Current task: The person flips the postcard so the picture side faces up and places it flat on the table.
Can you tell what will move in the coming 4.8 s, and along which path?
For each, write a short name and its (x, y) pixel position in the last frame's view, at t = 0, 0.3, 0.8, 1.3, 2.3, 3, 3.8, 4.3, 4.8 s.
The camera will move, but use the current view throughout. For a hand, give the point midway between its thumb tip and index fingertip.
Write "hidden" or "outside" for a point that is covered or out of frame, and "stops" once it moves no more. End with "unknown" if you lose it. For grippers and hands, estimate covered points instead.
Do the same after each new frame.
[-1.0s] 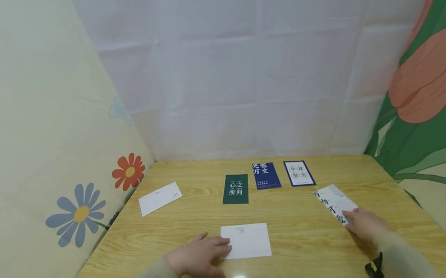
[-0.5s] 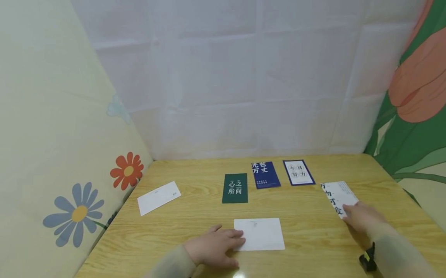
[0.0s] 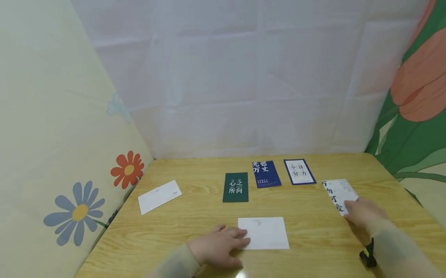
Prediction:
right hand: (327, 208) (316, 207) (276, 222) (265, 228) (264, 227) (265, 227) (264, 224) (264, 219) (263, 216)

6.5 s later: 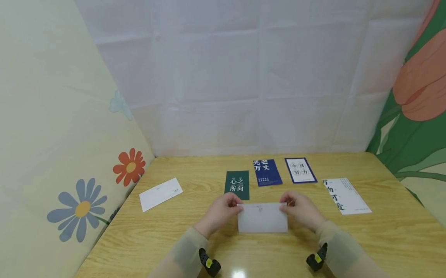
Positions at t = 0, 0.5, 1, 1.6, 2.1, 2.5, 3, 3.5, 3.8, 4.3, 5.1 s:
red postcard with four text lines and white back: (263, 218) (262, 214) (262, 213) (261, 217) (261, 220) (261, 223) (262, 226) (262, 227) (262, 226) (274, 220) (290, 206)
left hand: (227, 204) (227, 203) (227, 206) (227, 214) (227, 223) (228, 230) (228, 237) (228, 237) (231, 237) (229, 232) (199, 209)
right hand: (265, 203) (265, 203) (266, 205) (267, 216) (266, 226) (264, 231) (265, 237) (259, 238) (254, 238) (266, 230) (285, 217)

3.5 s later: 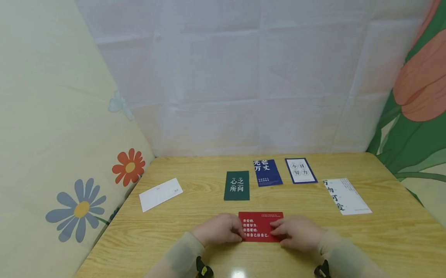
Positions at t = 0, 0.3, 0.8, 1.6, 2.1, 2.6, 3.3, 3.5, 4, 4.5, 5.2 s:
red postcard with four text lines and white back: (262, 227) (262, 226) (274, 220) (290, 206) (296, 204) stops
red postcard with two text lines and white back: (161, 195) (161, 195) (161, 195) (161, 195) (161, 195) (162, 195) (179, 200) (186, 204) (197, 217) (219, 225) (251, 231)
left hand: (228, 238) (231, 237) (229, 232) (199, 209) (165, 195) (159, 200) (174, 212) (180, 218) (191, 236) (212, 243) (242, 251)
right hand: (259, 238) (254, 238) (266, 230) (285, 217) (290, 214) stops

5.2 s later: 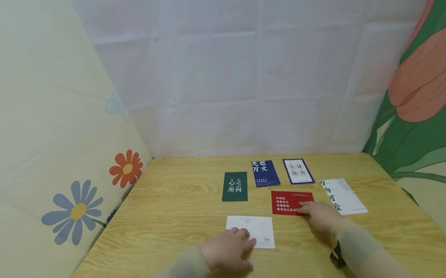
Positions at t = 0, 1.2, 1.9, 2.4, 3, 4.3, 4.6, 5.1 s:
red postcard with two text lines and white back: (249, 232) (257, 231) (257, 236) (258, 236) (258, 236) (257, 231) (257, 227) (255, 222)
left hand: (241, 251) (229, 224) (227, 229) (228, 229) (229, 228) (222, 217) (222, 214) (220, 213)
right hand: (287, 212) (255, 226) (256, 230) (258, 229) (257, 229) (259, 215) (259, 212) (260, 210)

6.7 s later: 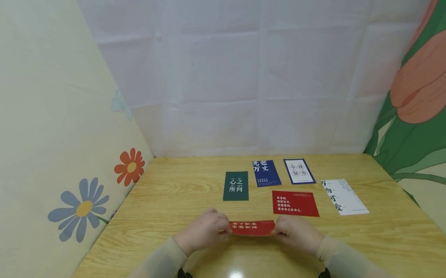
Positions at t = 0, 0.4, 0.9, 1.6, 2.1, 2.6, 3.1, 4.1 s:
red postcard with two text lines and white back: (252, 228) (251, 231) (252, 234) (252, 234) (252, 234) (248, 235) (231, 230) hidden
left hand: (216, 234) (218, 239) (219, 244) (230, 251) (244, 257) (240, 258) (221, 252) unknown
right hand: (257, 234) (257, 240) (257, 245) (258, 248) (257, 248) (257, 247) (262, 242) unknown

